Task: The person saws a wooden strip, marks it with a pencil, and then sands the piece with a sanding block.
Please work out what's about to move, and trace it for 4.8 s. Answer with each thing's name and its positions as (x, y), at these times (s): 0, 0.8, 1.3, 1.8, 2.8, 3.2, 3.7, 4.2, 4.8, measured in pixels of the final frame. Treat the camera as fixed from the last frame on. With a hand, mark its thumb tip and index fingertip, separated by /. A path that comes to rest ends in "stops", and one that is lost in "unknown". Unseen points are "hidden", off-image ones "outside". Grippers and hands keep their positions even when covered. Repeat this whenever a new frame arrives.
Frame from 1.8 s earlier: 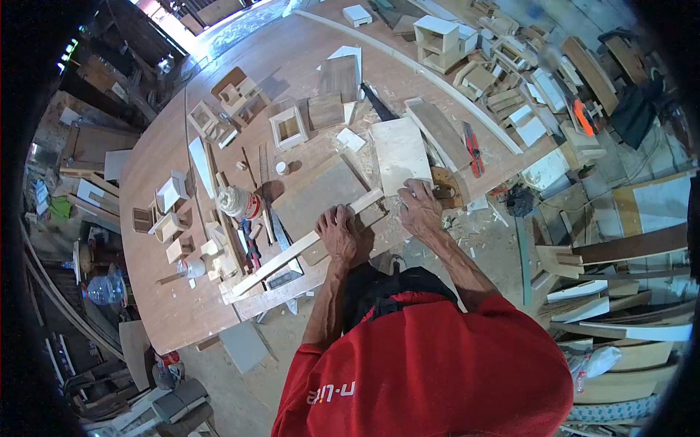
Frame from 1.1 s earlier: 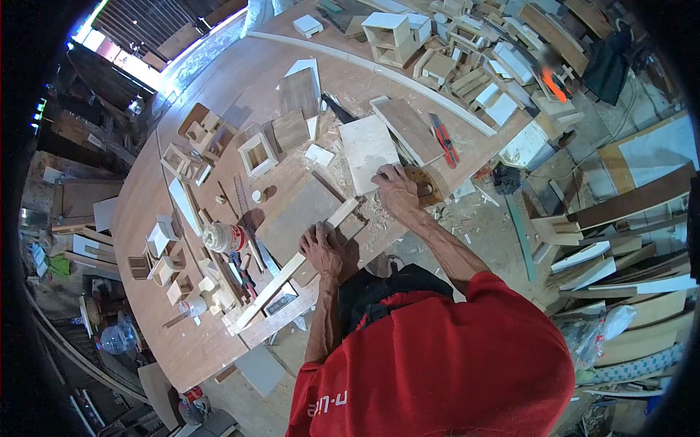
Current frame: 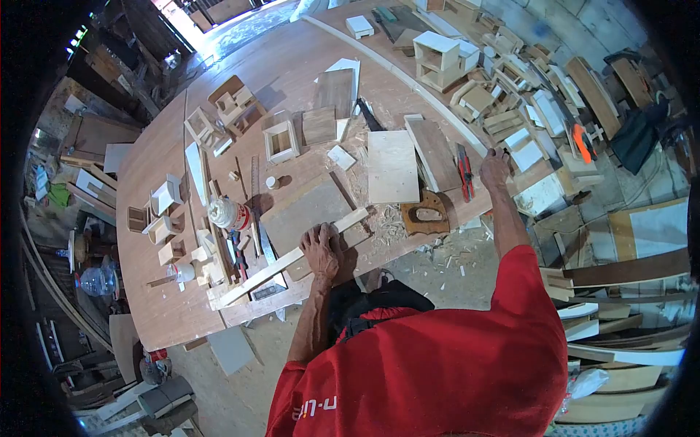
hand saw with wooden handle: (413, 200) (413, 200) (413, 200) (413, 200) (413, 200) (413, 200) (413, 200) (402, 211) (385, 214)
pale rectangular plywood panel: (393, 167) (393, 167) (393, 167) (393, 167) (393, 167) (393, 167) (393, 167) (393, 167) (394, 150)
very long pale wooden strip: (410, 83) (415, 93) (409, 96) (406, 90) (435, 107) (439, 113) (421, 99) stops
right hand: (486, 165)/(492, 154) (480, 161)/(480, 163) (475, 168)/(474, 173) (476, 169)/(479, 167) (510, 202)/(519, 189) (501, 209)/(516, 188) (464, 204)/(463, 189) (424, 213)/(425, 197) (403, 188)/(395, 175)

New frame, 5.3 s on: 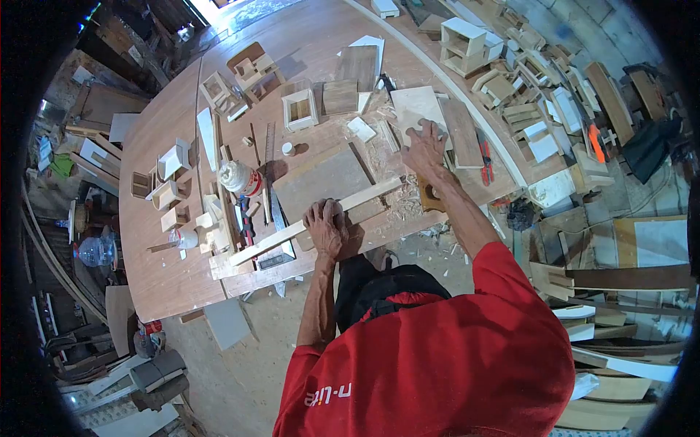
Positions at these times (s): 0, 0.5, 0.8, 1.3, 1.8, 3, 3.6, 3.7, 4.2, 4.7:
short pale wooden strip: (314, 220) (314, 219) (313, 219) (313, 219) (335, 208) (342, 203) stops
hand saw with wooden handle: (424, 184) (424, 184) (409, 146) (405, 165) (377, 252) (418, 290) (417, 274) (422, 278) (444, 290) (436, 291)
left hand: (341, 214)/(333, 200) (341, 215)/(333, 200) (342, 216)/(334, 199) (337, 216)/(332, 202) (364, 204)/(362, 188) (365, 208)/(364, 185) (368, 202)/(370, 181) stops
right hand: (402, 150)/(410, 133) (420, 164)/(426, 153) (426, 215)/(433, 198) (420, 198)/(430, 199) (420, 280)/(428, 290) (420, 296)/(429, 275) (423, 301)/(433, 282) stops

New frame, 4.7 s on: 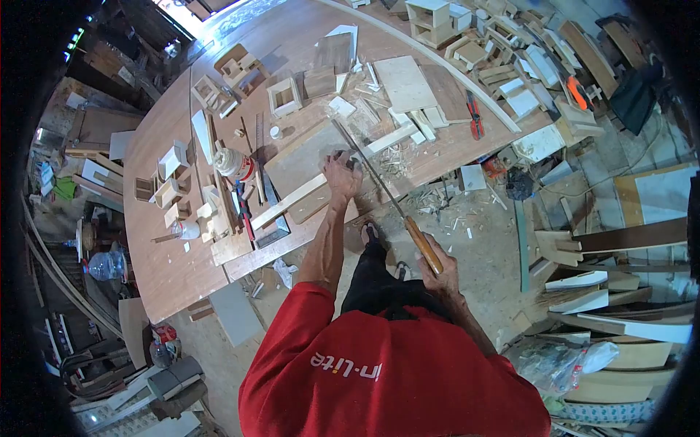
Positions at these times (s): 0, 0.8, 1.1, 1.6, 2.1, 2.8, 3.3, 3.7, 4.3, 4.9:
hand saw with wooden handle: (396, 204) (396, 206) (392, 202) (399, 214) (386, 196) (399, 217) (396, 208) (383, 188) (400, 211) (405, 220)
right hand: (419, 255)/(425, 235) (421, 257)/(424, 237) (418, 254)/(420, 236) (423, 263)/(426, 243) (410, 246)/(415, 222) (426, 267)/(430, 245) (423, 257)/(426, 234) (409, 238)/(413, 213) (427, 261)/(431, 238) (427, 262)/(432, 244)

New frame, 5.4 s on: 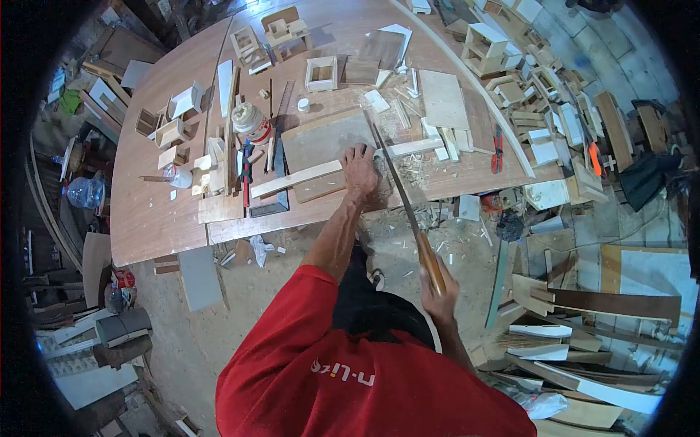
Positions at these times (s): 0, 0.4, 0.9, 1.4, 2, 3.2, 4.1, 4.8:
hand saw with wooden handle: (412, 217) (416, 229) (414, 230) (414, 230) (400, 193) (413, 226) stops
right hand: (422, 266)/(429, 249) (427, 281)/(436, 263) (422, 279)/(433, 262) (423, 281)/(434, 263) (409, 240)/(417, 223) (421, 276)/(433, 260) stops

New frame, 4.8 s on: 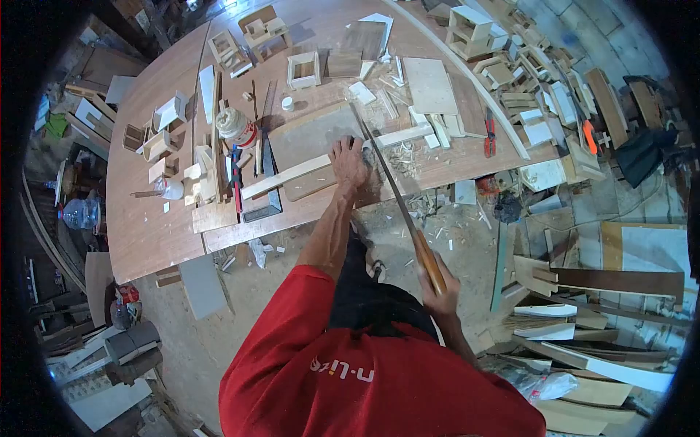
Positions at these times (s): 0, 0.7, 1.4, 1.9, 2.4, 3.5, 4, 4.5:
hand saw with wooden handle: (407, 215) (408, 220) (391, 179) (390, 174) (390, 177) (402, 216) (406, 225) (407, 225)
right hand: (419, 268)/(429, 250) (422, 275)/(431, 254) (405, 231)/(412, 215) (401, 225)/(409, 211) (401, 223)/(409, 206) (413, 262)/(421, 242) (416, 275)/(424, 258) (418, 278)/(430, 259)

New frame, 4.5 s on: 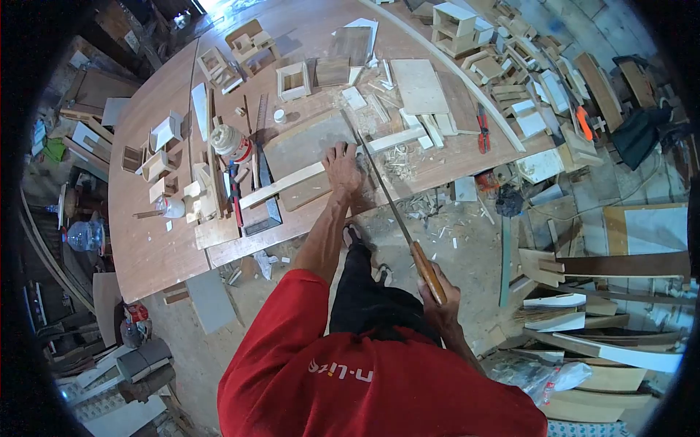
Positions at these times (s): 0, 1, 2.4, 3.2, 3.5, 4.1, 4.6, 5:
hand saw with wooden handle: (405, 228) (403, 224) (401, 222) (404, 224) (403, 208) (431, 224) (412, 217) (410, 214)
left hand: (356, 166)/(354, 148) (357, 165)/(350, 147) (353, 158)/(352, 145) (352, 156)/(350, 145) (352, 158)/(350, 145) (351, 159)/(349, 145) (350, 153)/(348, 143) (353, 153)/(350, 144)
right hand: (420, 280)/(430, 260) (414, 272)/(424, 253) (420, 273)/(425, 253) (420, 271)/(428, 252) (426, 254)/(431, 239) (445, 279)/(453, 262) (432, 268)/(437, 251) (430, 266)/(435, 248)

